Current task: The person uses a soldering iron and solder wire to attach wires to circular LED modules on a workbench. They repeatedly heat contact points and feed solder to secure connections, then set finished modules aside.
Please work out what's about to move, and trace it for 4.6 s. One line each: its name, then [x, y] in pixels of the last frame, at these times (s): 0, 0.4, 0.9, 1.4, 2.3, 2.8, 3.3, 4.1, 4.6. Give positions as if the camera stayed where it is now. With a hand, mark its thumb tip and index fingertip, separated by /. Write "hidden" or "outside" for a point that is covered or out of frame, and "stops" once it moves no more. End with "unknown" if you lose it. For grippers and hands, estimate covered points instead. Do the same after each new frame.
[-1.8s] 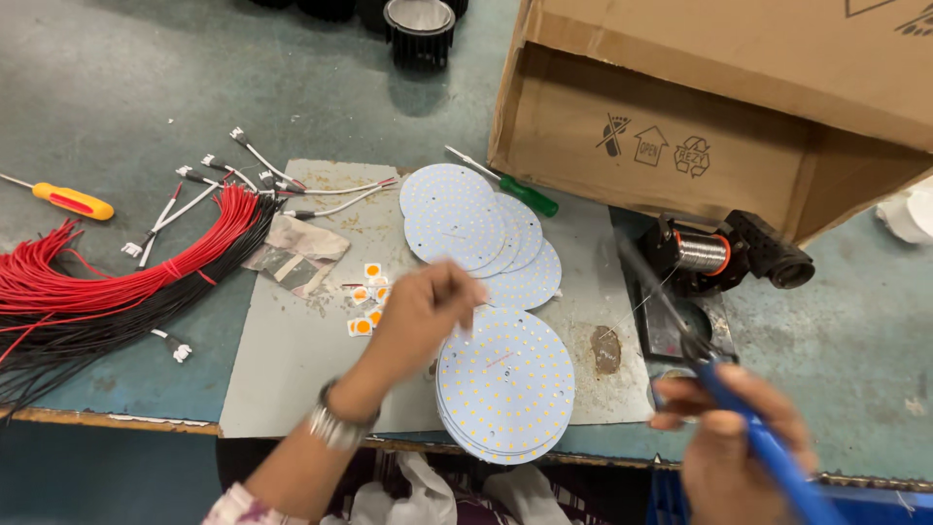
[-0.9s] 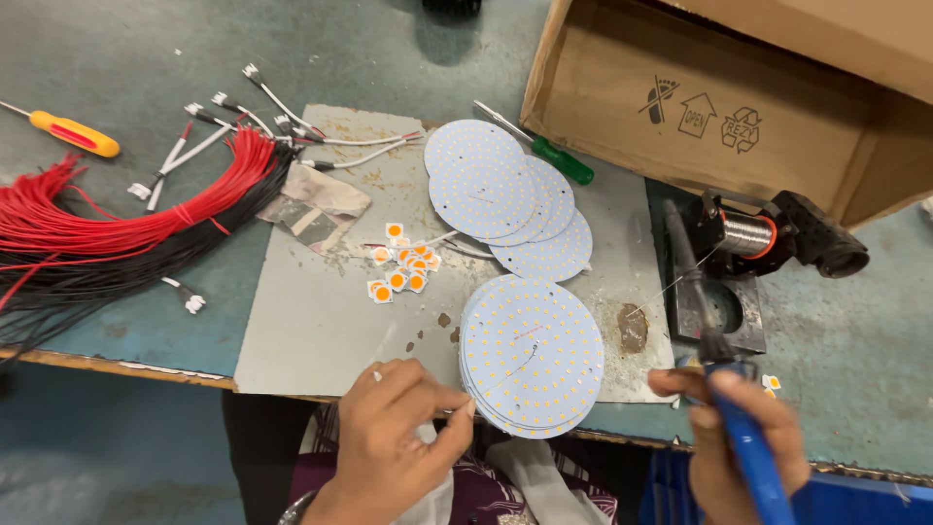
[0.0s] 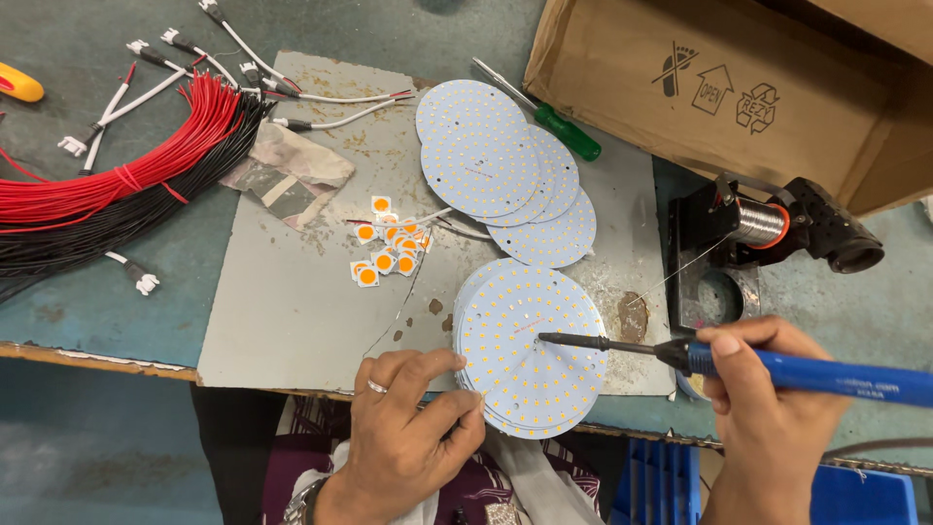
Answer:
blue soldering iron: [722, 360] [725, 354] [738, 365] [730, 374] [733, 376] [756, 368] [769, 373] [730, 370] [712, 350]
piece of solder wire: [491, 388] [495, 381] [496, 388] [493, 394] [489, 387] hidden hidden [480, 361] [481, 355]
round white LED board: [534, 347] [534, 347] [534, 347] [534, 347] [534, 347] [514, 342] [485, 138] [486, 166] [486, 166]
left hand: [475, 406]/[470, 402] [480, 400]/[474, 395] [478, 406]/[474, 400] [477, 407]/[471, 402] [470, 395]/[465, 387] [398, 337]/[409, 339] [402, 159]/[411, 161] [465, 375]/[454, 370] [467, 371]/[456, 366]
right hand: [724, 336]/[714, 339] [709, 325]/[709, 328] [729, 339]/[722, 345] [724, 351]/[720, 348] [741, 349]/[732, 357] [793, 350]/[773, 359] [812, 361]/[786, 372] [719, 344]/[709, 353] [698, 322]/[688, 325]

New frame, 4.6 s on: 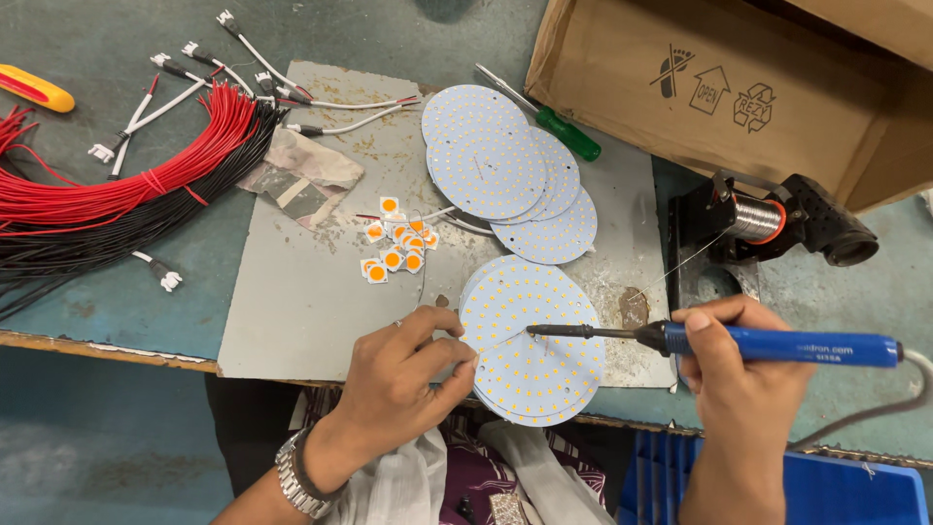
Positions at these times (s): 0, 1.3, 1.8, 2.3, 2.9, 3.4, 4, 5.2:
blue soldering iron: [710, 341] [730, 368] [721, 365] [719, 358] [715, 344] [715, 339] [716, 357] [749, 370]
piece of solder wire: [485, 347] [501, 363] [499, 359] [499, 360] [498, 359] [505, 355] [470, 314] hidden
left hand: [472, 363]/[461, 358] [484, 377]/[477, 373] [485, 373]/[476, 372] [483, 374]/[475, 370] [484, 373]/[476, 369] [490, 368]/[484, 368] [447, 323]/[451, 316] [474, 202]/[472, 208]
right hand: [695, 314]/[687, 317] [713, 343]/[708, 344] [705, 338]/[698, 339] [703, 331]/[697, 334] [709, 318]/[698, 325] [707, 312]/[698, 319] [694, 333]/[693, 335] [751, 346]/[734, 354]

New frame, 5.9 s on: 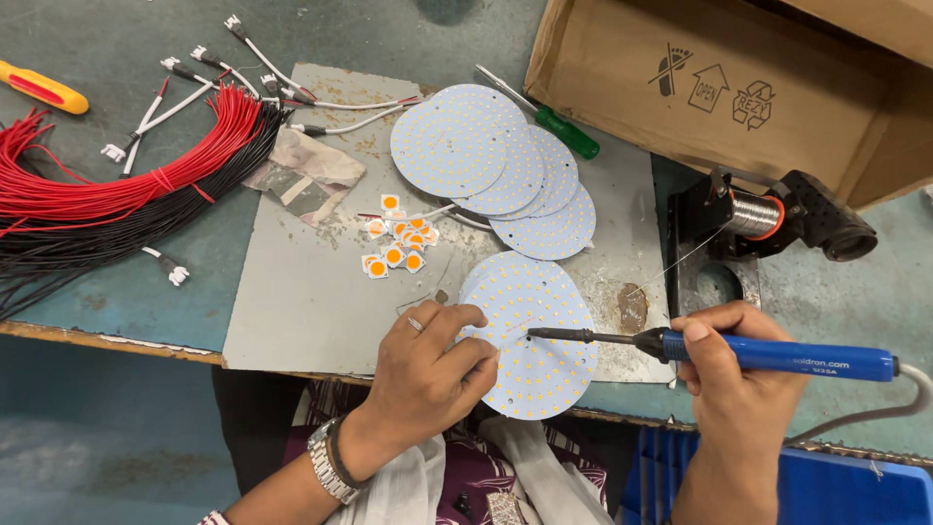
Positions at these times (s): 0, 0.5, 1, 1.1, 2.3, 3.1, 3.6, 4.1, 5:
blue soldering iron: [707, 349] [707, 355] [708, 353] [708, 354] [710, 366] [745, 368] [790, 378] [787, 378] [751, 405]
piece of solder wire: [503, 347] [509, 343] [510, 342] [510, 343] [504, 357] [449, 357] hidden hidden [538, 294]
round white LED board: [526, 341] [526, 341] [526, 341] [526, 341] [526, 341] [519, 348] [466, 283] [470, 211] [475, 109]
left hand: [489, 356]/[481, 355] [498, 350]/[488, 350] [497, 350]/[487, 350] [496, 350]/[487, 350] [489, 367]/[479, 364] [427, 356]/[438, 351] [363, 247]/[368, 252] unknown
right hand: [692, 325]/[689, 327] [684, 331]/[684, 331] [686, 328]/[684, 328] [685, 330]/[683, 330] [693, 343]/[689, 341] [762, 346]/[747, 358] [851, 383]/[833, 393] [847, 372]/[826, 379] [813, 429]/[780, 423]

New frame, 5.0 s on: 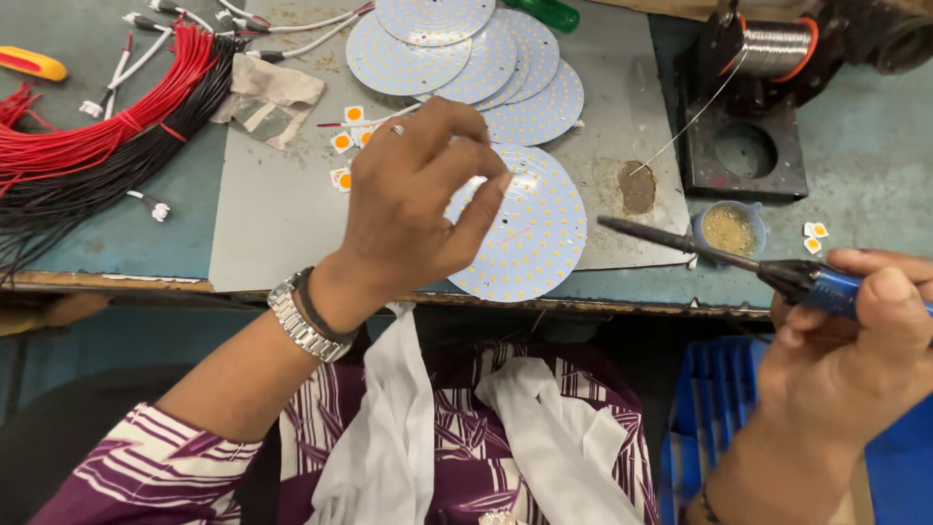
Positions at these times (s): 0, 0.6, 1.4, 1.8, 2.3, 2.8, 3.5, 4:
blue soldering iron: [802, 283] [777, 226] [754, 229] [749, 212] [761, 203] [759, 215] stops
piece of solder wire: [513, 175] [513, 208] [514, 246] [519, 239] [526, 241] stops
left hand: [498, 182]/[484, 180] [476, 237]/[465, 230] [497, 281]/[482, 273] [503, 272]/[490, 266] [509, 271]/[494, 268] stops
right hand: [884, 294]/[842, 298] [846, 252]/[816, 231] [748, 202]/[743, 211] [745, 179]/[742, 191] [766, 169]/[761, 184] [761, 185]/[755, 198] [760, 182]/[758, 195] [757, 183]/[759, 190]

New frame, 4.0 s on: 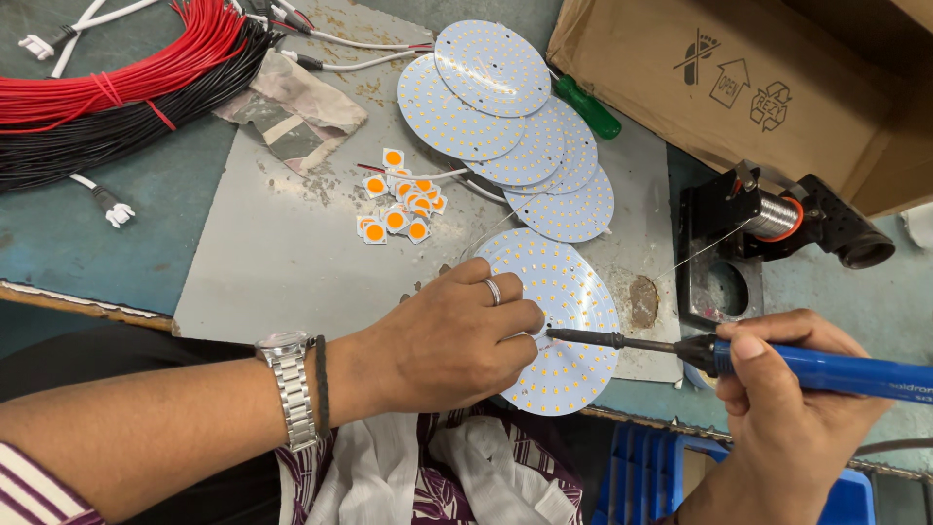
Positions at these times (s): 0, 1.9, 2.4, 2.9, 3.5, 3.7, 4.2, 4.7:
blue soldering iron: [736, 359] [784, 416] [732, 370] [716, 345] [726, 327] stops
piece of solder wire: [538, 335] hidden [538, 317] [522, 330] [531, 325] stops
round white LED board: [550, 328] hidden [499, 45] stops
right hand: [746, 334]/[740, 336] [854, 449]/[820, 443] [765, 365]/[747, 365] [706, 322]/[702, 319] [711, 301]/[708, 300] [710, 299]/[708, 300] [710, 304]/[707, 308] [716, 308]/[711, 311]

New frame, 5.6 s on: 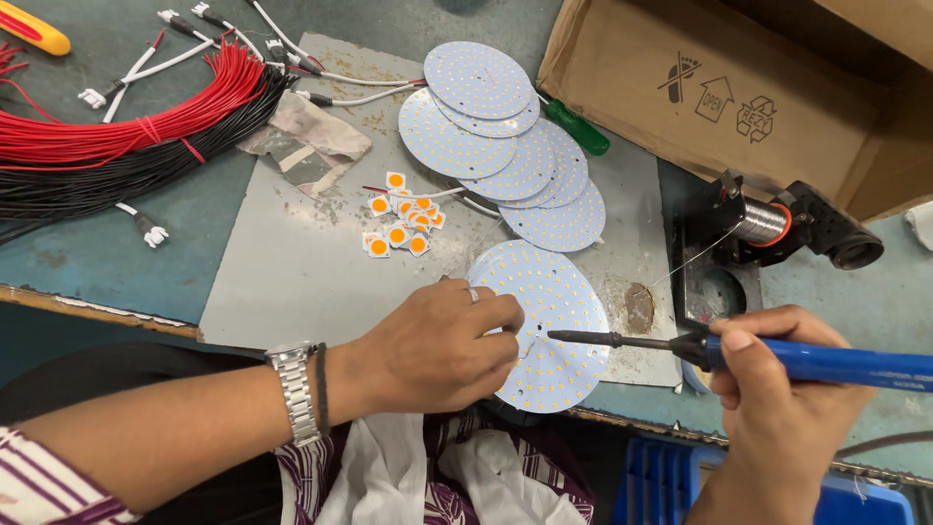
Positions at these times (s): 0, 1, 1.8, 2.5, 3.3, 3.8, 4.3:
blue soldering iron: [733, 354] [723, 349] [741, 364] [757, 367] [708, 358] [708, 359] [725, 369]
piece of solder wire: [526, 351] [530, 342] hidden hidden [519, 344] [524, 338] [540, 336]
round white LED board: [539, 330] [539, 330] [529, 331] [469, 98] stops
left hand: [505, 371]/[488, 362] [512, 361]/[499, 352] [464, 313]/[468, 318] [514, 217]/[507, 215] [502, 354]/[492, 343] [512, 347]/[500, 338] [519, 354]/[509, 343]
right hand: [737, 329]/[729, 336] [713, 327]/[711, 332] [780, 354]/[765, 359] [796, 365]/[777, 368] [705, 337]/[697, 341] [700, 338]/[698, 340] [738, 349]/[733, 353]

